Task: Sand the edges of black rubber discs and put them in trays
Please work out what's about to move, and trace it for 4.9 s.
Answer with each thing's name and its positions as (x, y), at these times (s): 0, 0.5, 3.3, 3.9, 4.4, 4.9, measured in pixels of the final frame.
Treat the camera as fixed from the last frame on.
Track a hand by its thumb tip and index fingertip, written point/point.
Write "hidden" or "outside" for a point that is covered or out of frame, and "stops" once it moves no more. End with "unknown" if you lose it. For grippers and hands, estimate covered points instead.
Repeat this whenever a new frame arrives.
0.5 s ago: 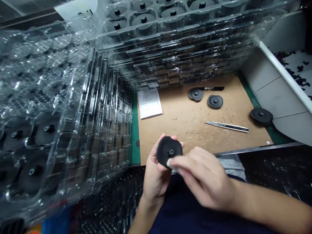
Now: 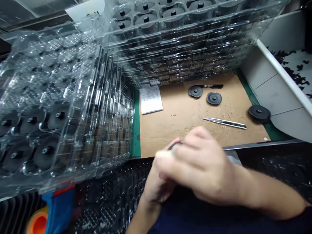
black rubber disc: (172, 153) (175, 168) (180, 161) (175, 154) (180, 153) (173, 155)
cream wedge-shaped sanding sponge: (161, 154) (178, 133) (163, 146) (188, 142) (180, 140) (169, 146)
right hand: (180, 168)/(164, 163) (183, 140)/(175, 135) (180, 148)/(169, 147) (190, 140)/(185, 139) (185, 143)/(172, 143) (178, 143)/(164, 147)

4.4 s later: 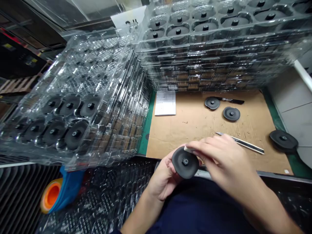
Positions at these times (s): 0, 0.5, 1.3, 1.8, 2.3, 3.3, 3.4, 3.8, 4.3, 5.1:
black rubber disc: (185, 162) (179, 162) (165, 151) (169, 157) hidden (173, 158) (175, 159) (174, 163) (172, 166) (168, 152)
cream wedge-shaped sanding sponge: (189, 150) (179, 154) (164, 161) (170, 140) (169, 142) (183, 139) (173, 148) (173, 147) (169, 152) (163, 159)
left hand: (182, 159)/(187, 148) (172, 157)/(182, 145) (167, 156)/(167, 139) (168, 163)/(168, 140) unknown
right hand: (193, 154)/(180, 151) (186, 153)/(172, 153) (165, 164)/(154, 157) (177, 157)/(166, 149) (170, 145)/(162, 142) (185, 143)/(177, 137) (183, 148)/(173, 143) (174, 157)/(163, 156) (173, 158)/(160, 160) (169, 166)/(157, 160)

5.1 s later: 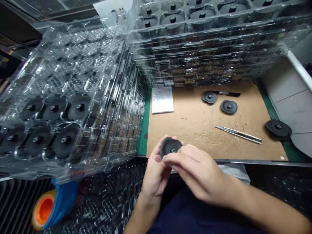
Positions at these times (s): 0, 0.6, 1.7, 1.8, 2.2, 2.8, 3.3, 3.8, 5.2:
black rubber disc: (172, 150) (175, 155) (198, 152) (197, 154) (173, 174) (103, 195) hidden hidden hidden
cream wedge-shaped sanding sponge: (166, 158) (205, 144) (196, 136) stops
left hand: (175, 154)/(170, 137) (165, 164)/(170, 137) (203, 168)/(181, 132) (204, 168)/(187, 130) (161, 175)/(167, 176) (93, 201)/(96, 191) (127, 178)/(123, 166) (129, 178)/(125, 166) (167, 222)/(207, 210)
right hand: (175, 165)/(162, 160) (209, 147)/(202, 136) (218, 148)/(214, 140) (211, 160)/(204, 149) (190, 162)/(189, 164) (189, 157)/(187, 156) stops

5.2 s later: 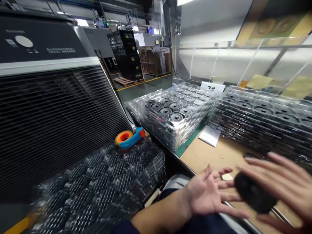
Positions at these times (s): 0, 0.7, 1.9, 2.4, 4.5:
black rubber disc: hidden (229, 209) (209, 144) (209, 146) (230, 156)
cream wedge-shaped sanding sponge: (227, 177) (227, 177) (218, 159) (208, 155) (226, 151)
left hand: (210, 165)/(233, 173) (221, 190)/(236, 208) (209, 143)/(205, 141) (209, 147)/(205, 142) (229, 150)/(229, 155)

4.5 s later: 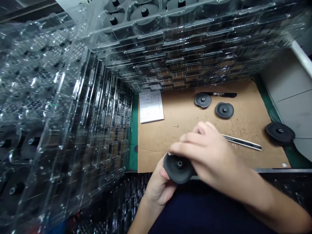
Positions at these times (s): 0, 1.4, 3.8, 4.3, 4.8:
black rubber disc: (179, 166) (172, 150) hidden hidden (171, 162)
cream wedge-shaped sanding sponge: (171, 153) (166, 155) (164, 163) (173, 149) (174, 140)
left hand: (172, 163)/(179, 152) (168, 158)/(165, 138) unknown
right hand: (176, 154)/(165, 157) (184, 162)/(171, 157) (188, 162)/(175, 155) (177, 158)/(165, 156) (181, 143)/(171, 141)

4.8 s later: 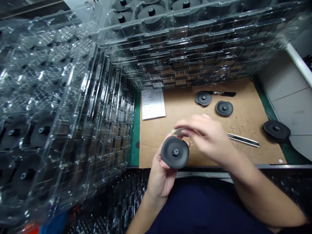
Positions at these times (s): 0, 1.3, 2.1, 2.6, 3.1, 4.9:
black rubber disc: (175, 153) (176, 161) (177, 164) (179, 160) (177, 163) hidden
cream wedge-shaped sanding sponge: (178, 131) (174, 144) (197, 151) (208, 144) (175, 176) hidden
left hand: (164, 160)/(170, 137) (167, 159)/(177, 141) (158, 170)/(178, 145) (175, 171)/(179, 143) (177, 181)/(173, 142) unknown
right hand: (185, 135)/(175, 134) (184, 149)/(172, 150) (197, 151)/(190, 147) (209, 150)/(201, 137) (190, 190)/(173, 177) (188, 165)/(174, 166)

